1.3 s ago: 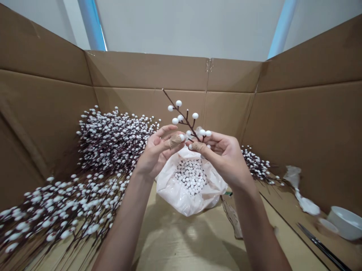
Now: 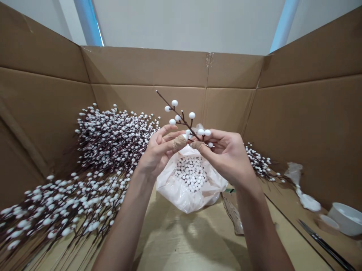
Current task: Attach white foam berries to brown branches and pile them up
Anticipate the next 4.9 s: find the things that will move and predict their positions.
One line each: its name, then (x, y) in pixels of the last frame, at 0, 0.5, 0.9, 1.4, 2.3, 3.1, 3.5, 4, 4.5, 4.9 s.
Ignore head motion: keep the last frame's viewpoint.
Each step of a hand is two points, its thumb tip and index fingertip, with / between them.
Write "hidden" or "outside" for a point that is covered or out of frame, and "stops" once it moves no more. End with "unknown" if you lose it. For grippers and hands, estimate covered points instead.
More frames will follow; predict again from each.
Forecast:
brown branch with white berries: (193, 132) (193, 132) (192, 133) (194, 133) (193, 134) (217, 133) (212, 134) (221, 137) stops
left hand: (183, 141)/(175, 128) (185, 141)/(176, 131) (185, 142)/(181, 132) (186, 140)/(177, 124) (192, 144)/(176, 125) (217, 176)/(215, 171) (215, 174)/(211, 175) (212, 178)/(213, 181) (190, 172)/(191, 172) (184, 178)/(191, 178)
right hand: (192, 144)/(193, 146) (193, 142)/(189, 144) (192, 142)/(187, 145) (192, 141)/(187, 141) (193, 143)/(189, 144) (213, 120)/(215, 121) (227, 118)/(217, 115) (228, 117)/(224, 119) (224, 118)/(220, 119) (219, 123)/(218, 126)

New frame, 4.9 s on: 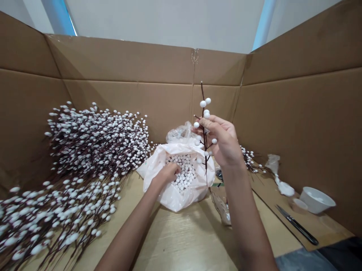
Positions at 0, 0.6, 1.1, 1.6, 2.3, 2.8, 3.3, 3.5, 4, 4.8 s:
brown branch with white berries: (205, 135) (195, 144) (188, 148) (187, 151) (185, 152) (186, 150) (187, 149) (187, 150) (186, 152) (185, 152)
white foam berry: hidden (170, 149) (166, 133) (165, 135) (165, 137) (166, 138) stops
left hand: (173, 177)/(180, 176) (172, 151)/(170, 144) (163, 136)/(163, 129) (164, 136)/(166, 131) (165, 139)/(165, 133) (169, 140)/(167, 133) (168, 138)/(166, 132) (169, 138)/(167, 133) (171, 138)/(169, 133) (169, 136)/(169, 131)
right hand: (200, 120)/(199, 123) (186, 129)/(185, 132) (176, 134)/(176, 136) (177, 140)/(184, 143) (176, 140)/(180, 145) (174, 138)/(176, 142) (175, 136)/(177, 142) (175, 137)/(173, 142) (176, 138)/(173, 145) (174, 139)/(169, 142)

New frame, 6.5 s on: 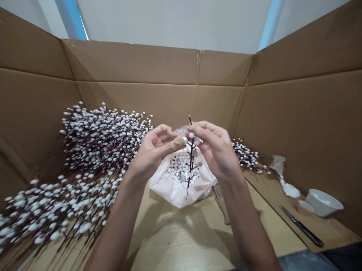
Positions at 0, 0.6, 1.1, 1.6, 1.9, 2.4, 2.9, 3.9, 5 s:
brown branch with white berries: (191, 160) (211, 160) (208, 158) (198, 160) (194, 164) (193, 168) (195, 178) (203, 180) (200, 182)
white foam berry: (184, 140) (199, 140) (197, 142) (187, 146) (181, 149) (179, 151) hidden hidden hidden
white foam berry: hidden hidden hidden (170, 140) (167, 136) (166, 132) (166, 133) (171, 136) (172, 135)
left hand: (184, 141)/(173, 136) (184, 169)/(181, 166) (184, 164)/(185, 164) (167, 138)/(167, 134) (164, 134)/(164, 128) (166, 131)/(163, 128) (168, 133)/(165, 129) (170, 138)/(170, 132) (176, 138)/(172, 131)
right hand: (193, 127)/(192, 131) (210, 122)/(208, 129) (207, 124)/(206, 131) (191, 132)/(191, 137) (181, 136)/(182, 142) (178, 140)/(181, 147) (176, 142)/(174, 146) (178, 147)/(179, 152) (179, 142)/(176, 147)

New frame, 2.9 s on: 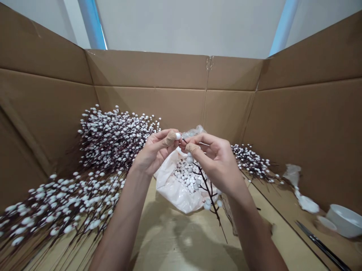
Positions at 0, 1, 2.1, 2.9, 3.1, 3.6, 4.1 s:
brown branch with white berries: (205, 183) (213, 186) (211, 187) (210, 182) stops
white foam berry: (178, 136) (182, 140) (184, 139) (188, 138) stops
left hand: (179, 137)/(176, 133) (182, 141)/(181, 135) (187, 142)/(184, 135) (192, 141)/(186, 133) (196, 141)/(188, 133) (198, 143)/(188, 136) (198, 147)/(186, 139)
right hand: (187, 146)/(185, 150) (189, 151)/(190, 156) (190, 146)/(186, 150) (201, 144)/(190, 145) (205, 144)/(192, 146) (208, 147)/(193, 147) (207, 150)/(191, 143)

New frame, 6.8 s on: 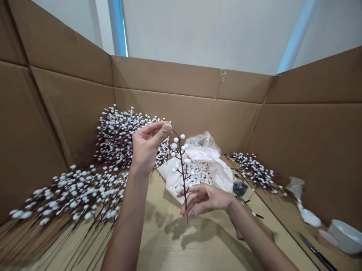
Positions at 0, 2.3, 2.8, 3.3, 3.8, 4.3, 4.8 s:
brown branch with white berries: (183, 170) (134, 216) (137, 212) (138, 204) stops
right hand: (198, 213)/(179, 198) (110, 248)/(126, 241) (115, 243)/(123, 242) (157, 244)/(168, 245) (263, 174)/(257, 175) (264, 170)/(266, 170) (276, 158)/(272, 154)

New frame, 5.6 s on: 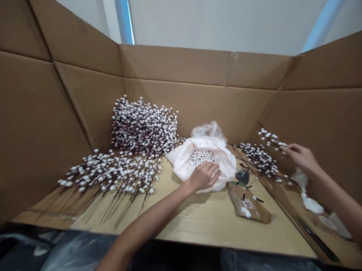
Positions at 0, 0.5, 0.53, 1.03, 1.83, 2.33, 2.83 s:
brown branch with white berries: (271, 139) (262, 156) (260, 155) (252, 143) (234, 146) (202, 136) (200, 139)
brown branch with white berries: hidden hidden hidden (267, 158) (258, 179) (261, 167) (263, 159)
left hand: (218, 172)/(217, 171) (209, 184)/(211, 181) (209, 184)/(211, 182) (219, 143)/(231, 135) (206, 146)/(207, 149) (205, 154)/(204, 161) (200, 157)/(201, 167)
right hand: (281, 149)/(282, 152) (269, 155)/(271, 158) (268, 154)/(270, 158) (272, 143)/(276, 148) (286, 172)/(278, 167) unknown

